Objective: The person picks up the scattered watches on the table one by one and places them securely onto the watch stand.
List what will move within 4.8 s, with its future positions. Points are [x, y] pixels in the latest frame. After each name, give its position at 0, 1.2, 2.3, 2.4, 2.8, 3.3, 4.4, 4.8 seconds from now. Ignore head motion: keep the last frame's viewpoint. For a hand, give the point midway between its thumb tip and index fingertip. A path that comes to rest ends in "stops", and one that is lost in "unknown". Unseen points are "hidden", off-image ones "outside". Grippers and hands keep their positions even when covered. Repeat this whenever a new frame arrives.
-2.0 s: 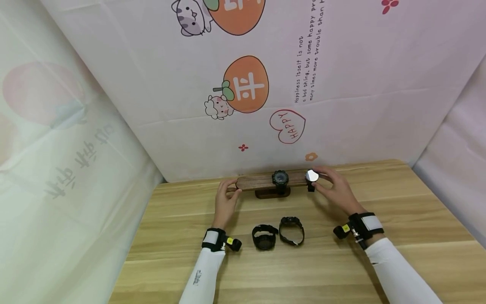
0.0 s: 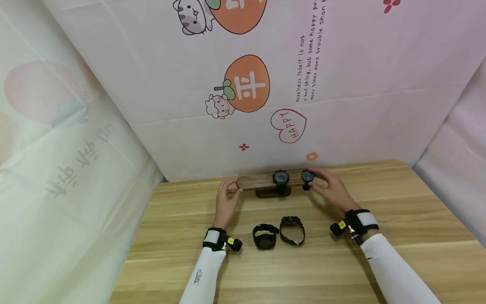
small black watch with blue dial: [308, 177] [305, 177] [301, 178] stops
right hand: [314, 177] [310, 177] [305, 177] stops

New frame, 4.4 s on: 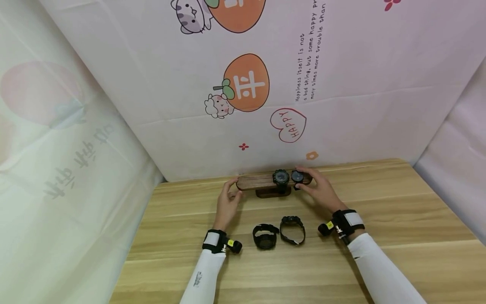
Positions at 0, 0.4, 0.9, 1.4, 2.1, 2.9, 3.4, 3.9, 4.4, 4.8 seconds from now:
black digital sports watch: [292, 229] [292, 229] [292, 229] [292, 229] [292, 229] [292, 228] [290, 223] [287, 212] [284, 209] [282, 210]
left hand: [244, 185] [244, 187] [247, 192] [255, 198] [268, 204] [278, 210] [280, 212] [281, 208] stops
right hand: [301, 177] [301, 177] [305, 179] [311, 186] [296, 213] [295, 220] [293, 215] [294, 207] [290, 207] [289, 209]

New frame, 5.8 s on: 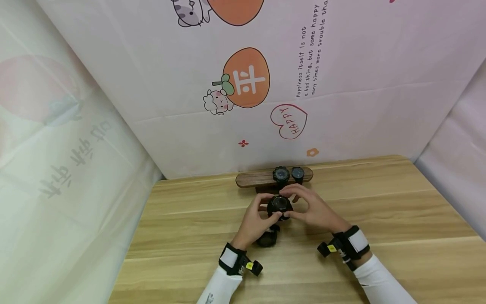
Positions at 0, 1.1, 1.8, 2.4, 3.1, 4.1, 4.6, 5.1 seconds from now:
right hand: [288, 204] [289, 201] [291, 200] [292, 200] [291, 200] [299, 190] [312, 175] [309, 174]

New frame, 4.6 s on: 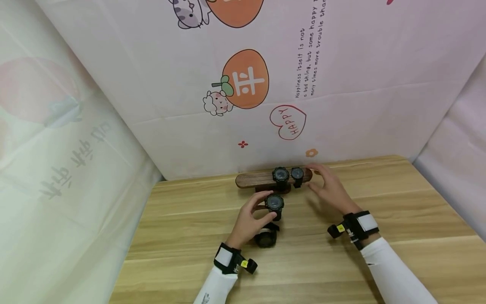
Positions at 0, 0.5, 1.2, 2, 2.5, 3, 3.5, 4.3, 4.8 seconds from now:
black digital sports watch: [275, 203] [273, 204] [267, 203] [260, 201] [254, 200] [248, 198] [243, 197] [236, 193] [234, 190]
left hand: [278, 203] [276, 203] [271, 202] [263, 200] [259, 199] [252, 197] [247, 196] [240, 192] [238, 189]

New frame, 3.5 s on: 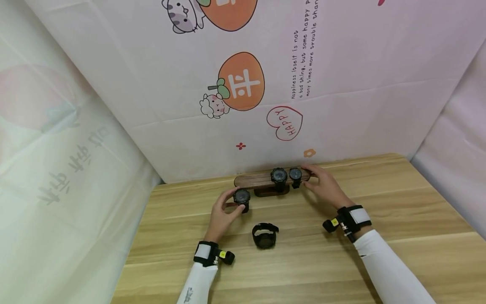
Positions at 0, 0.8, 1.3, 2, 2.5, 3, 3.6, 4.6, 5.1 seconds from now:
black digital sports watch: [241, 198] [234, 195] [232, 192] [232, 188] [234, 185] [237, 182] [241, 181] [246, 181] [250, 181]
left hand: [245, 197] [238, 193] [236, 191] [235, 187] [237, 184] [240, 181] [244, 180] [250, 180] [254, 181]

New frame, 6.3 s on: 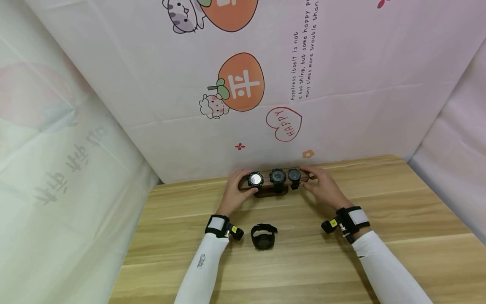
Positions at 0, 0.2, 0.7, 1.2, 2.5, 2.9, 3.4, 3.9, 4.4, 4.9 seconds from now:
left hand: [259, 180] [260, 180] [262, 180] [263, 180] [252, 192] [255, 205] [256, 217] [256, 228] [257, 234] [260, 236]

